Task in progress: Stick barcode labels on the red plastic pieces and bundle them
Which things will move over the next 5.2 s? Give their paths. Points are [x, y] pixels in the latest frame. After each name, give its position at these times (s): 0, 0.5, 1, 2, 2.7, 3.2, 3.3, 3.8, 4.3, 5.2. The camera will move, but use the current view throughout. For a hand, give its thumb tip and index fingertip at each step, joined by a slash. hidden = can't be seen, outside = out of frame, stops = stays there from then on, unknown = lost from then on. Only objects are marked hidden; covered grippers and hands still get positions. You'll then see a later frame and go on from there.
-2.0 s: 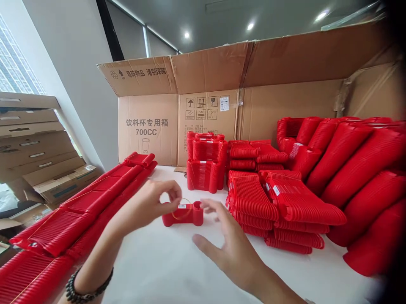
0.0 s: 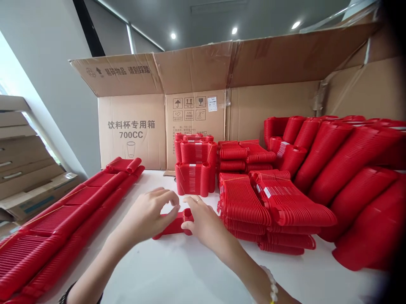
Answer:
stack of red plastic pieces with barcode label: [174, 225] [172, 222] [173, 222] [172, 223] [174, 223] [171, 225] [170, 226] [163, 229] [163, 224] [159, 217]
yellow rubber band: [194, 208] [188, 216] [190, 215] [189, 215] [190, 222] [187, 225] [187, 226] [180, 225] [174, 214] [167, 209]
left hand: [176, 210]/[176, 213] [177, 233]/[184, 206] [177, 230]/[180, 218] [174, 224]/[176, 219] [174, 222]/[166, 225] [171, 228]/[165, 227] [170, 233]/[168, 227] [159, 243]/[166, 235] [157, 239]/[170, 229] [159, 227]/[165, 224]
right hand: [186, 223]/[182, 204] [191, 229]/[187, 216] [192, 225]/[188, 211] [192, 225]/[192, 219] [190, 235]/[186, 220] [189, 234]/[185, 225] [189, 238]/[184, 227] [185, 244]/[180, 220] [184, 235]/[186, 196] [177, 231]/[190, 188]

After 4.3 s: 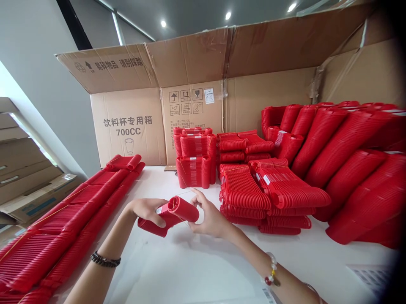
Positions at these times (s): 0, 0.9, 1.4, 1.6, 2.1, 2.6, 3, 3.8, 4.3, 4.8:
stack of red plastic pieces with barcode label: [167, 216] [163, 211] [162, 222] [163, 222] [163, 220] [164, 220] [164, 222] [159, 178] [169, 133] [167, 133]
yellow rubber band: [178, 207] [171, 202] [176, 219] [177, 218] [178, 216] [178, 216] [179, 217] [178, 174] [190, 127] [192, 126]
left hand: [163, 230]/[174, 221] [164, 219]/[170, 216] [168, 231]/[164, 222] [165, 225]/[163, 218] [146, 238]/[146, 220] [149, 238]/[151, 228] [151, 240]/[151, 230] [146, 198]/[144, 189] [153, 156]/[157, 154] [139, 158]/[144, 162]
right hand: [188, 225]/[188, 189] [182, 222]/[192, 181] [186, 233]/[189, 208] [186, 230]/[187, 208] [184, 232]/[182, 221] [184, 228]/[183, 223] [185, 230]/[185, 224] [186, 194]/[189, 187] [195, 144]/[198, 138] [204, 139]/[204, 145]

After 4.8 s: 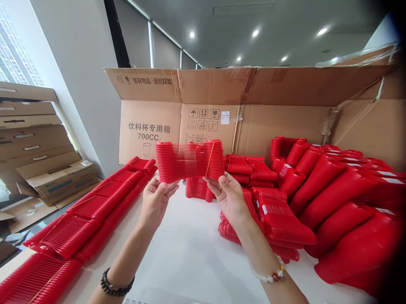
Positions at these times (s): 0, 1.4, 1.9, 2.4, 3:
stack of red plastic pieces with barcode label: [190, 160] [198, 226] [203, 243] [194, 241] [187, 232]
left hand: [168, 180]/[168, 178] [178, 253]/[174, 239] [180, 263]/[181, 213] [202, 248]/[191, 198] [187, 208]/[176, 190]
right hand: [219, 175]/[217, 173] [208, 181]/[202, 191] [196, 217]/[196, 185] [177, 256]/[187, 192] [215, 241]/[199, 218]

